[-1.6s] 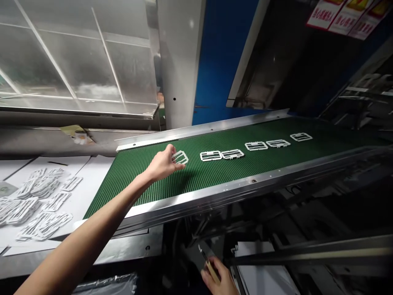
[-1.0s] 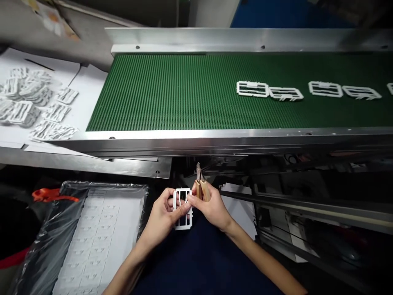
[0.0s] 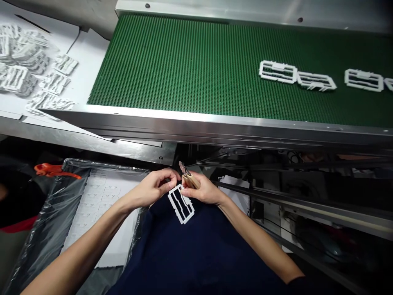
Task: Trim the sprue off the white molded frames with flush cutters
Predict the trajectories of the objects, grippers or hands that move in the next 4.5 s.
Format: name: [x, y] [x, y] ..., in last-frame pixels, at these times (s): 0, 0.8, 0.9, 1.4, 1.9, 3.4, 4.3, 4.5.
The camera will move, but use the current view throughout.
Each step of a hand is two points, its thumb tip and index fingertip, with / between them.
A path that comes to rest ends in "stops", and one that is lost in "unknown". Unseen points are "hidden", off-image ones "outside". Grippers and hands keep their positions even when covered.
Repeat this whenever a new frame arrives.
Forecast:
white molded plastic frame: [181, 204] [174, 211] [173, 211] [175, 212] [177, 212] [182, 206] stops
flush cutters with tan handles: [187, 176] [178, 181] [185, 184] [194, 193] [193, 191] [210, 189] [208, 188] [206, 188]
left hand: [179, 182]/[174, 188] [173, 191]/[169, 198] [172, 192]/[169, 198] [177, 188]/[175, 195] [180, 189]/[178, 196] [186, 178]/[199, 188] stops
right hand: [182, 193]/[186, 187] [177, 201]/[179, 192] [184, 200]/[184, 191] [208, 197]/[202, 191] [210, 190]/[211, 191] [219, 192]/[217, 189] [214, 189]/[213, 185] [214, 188]/[214, 185]

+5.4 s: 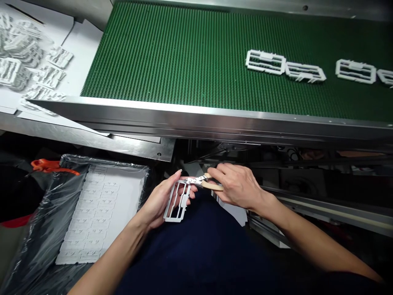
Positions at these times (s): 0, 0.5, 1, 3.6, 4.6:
white molded plastic frame: [177, 202] [179, 200] [179, 202] hidden [177, 180]
right hand: [212, 180]/[213, 178] [212, 180]/[215, 180] [213, 185]/[212, 178] outside [196, 191]/[199, 191]

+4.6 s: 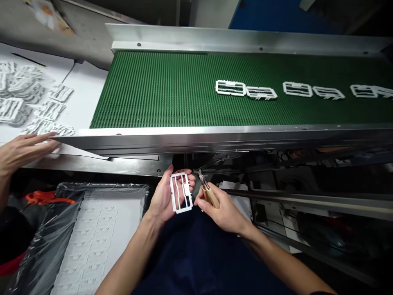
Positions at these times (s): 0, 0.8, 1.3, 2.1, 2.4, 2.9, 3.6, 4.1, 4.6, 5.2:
white molded plastic frame: [181, 193] [179, 188] [181, 189] [197, 182] [196, 184] [184, 189] [180, 198] [166, 203] [161, 200] [171, 214]
white molded plastic frame: [262, 93] [262, 93] [262, 93] [262, 93] [262, 93] [246, 98] [224, 169] [187, 192] [179, 186] [191, 211]
flush cutters with tan handles: [207, 190] [209, 190] [210, 194] [270, 159] [283, 64] [246, 86] [233, 136] [202, 177] [210, 177] [205, 182]
left hand: [175, 168]/[191, 171] [173, 166]/[188, 168] [174, 166]/[187, 168] [188, 170]/[190, 169] [185, 173]/[189, 171] [174, 174]/[179, 173] [188, 182]/[191, 164] [168, 184]/[176, 173] [163, 183]/[167, 170] [183, 193]/[185, 195]
right hand: [200, 200]/[202, 201] [202, 194]/[206, 193] [195, 201]/[203, 193] [246, 167]/[248, 169] [267, 88]/[278, 78] [244, 100]/[250, 86] [221, 174]/[223, 152] [190, 197]/[194, 187] [201, 191]/[202, 188] [203, 198]/[202, 192]

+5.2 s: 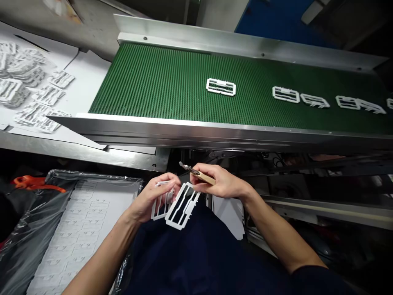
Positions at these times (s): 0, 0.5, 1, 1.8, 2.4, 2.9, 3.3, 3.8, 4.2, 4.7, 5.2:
white molded plastic frame: [162, 202] [161, 195] [154, 181] [159, 180] [156, 203] [160, 208] [164, 207] [166, 208] [165, 204] [173, 214] [172, 214]
white molded plastic frame: [182, 206] [182, 186] [182, 190] [180, 200] [176, 223] [177, 230] [179, 233] [180, 232] [178, 229] [180, 212] [178, 212]
flush cutters with tan handles: [198, 174] [196, 165] [191, 169] [191, 177] [186, 195] [199, 208] [200, 209] [199, 211] [206, 198] [212, 192] [206, 194]
left hand: [175, 183]/[177, 186] [174, 175]/[171, 174] [177, 172]/[176, 179] [175, 182]/[171, 187] [173, 203]/[170, 209] [178, 207]/[174, 215] [183, 209]/[177, 217] [184, 211]/[178, 218] [183, 203]/[181, 210] [179, 185]/[193, 194] [177, 184]/[192, 195]
right hand: [195, 189]/[195, 183] [186, 181]/[190, 175] [186, 187]/[188, 179] [184, 194]/[186, 187] [179, 214]/[180, 206] [213, 212]/[204, 205] [220, 211]/[210, 205] [218, 213]/[214, 210] [217, 201]/[224, 203] [216, 197]/[215, 192] [214, 196]/[213, 193]

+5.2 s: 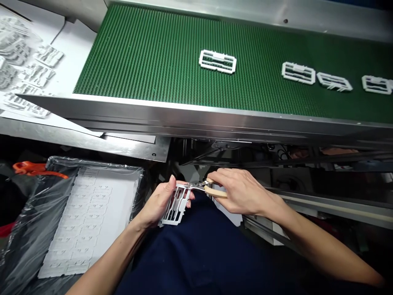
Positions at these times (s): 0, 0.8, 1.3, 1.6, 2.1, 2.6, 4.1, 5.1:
white molded plastic frame: [170, 207] hidden hidden hidden [138, 209] [107, 232] [101, 196] [43, 103]
white molded plastic frame: [176, 206] hidden hidden hidden [143, 200] [125, 203] [103, 190] [41, 101]
flush cutters with tan handles: [207, 188] hidden hidden hidden [162, 195] [142, 181] [116, 179] [129, 142]

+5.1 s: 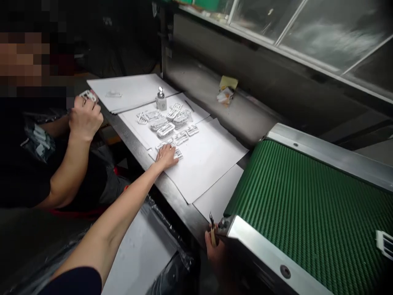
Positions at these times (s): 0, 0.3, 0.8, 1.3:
flush cutters with tan handles: [213, 230] [212, 207] [210, 211] [210, 211]
left hand: [179, 157]/[179, 148] [136, 189]/[133, 185] [140, 239]/[133, 244] [144, 239]/[143, 241]
right hand: [208, 227]/[211, 223] [203, 209]/[216, 201] [198, 231]/[203, 219] [150, 252]/[150, 247]

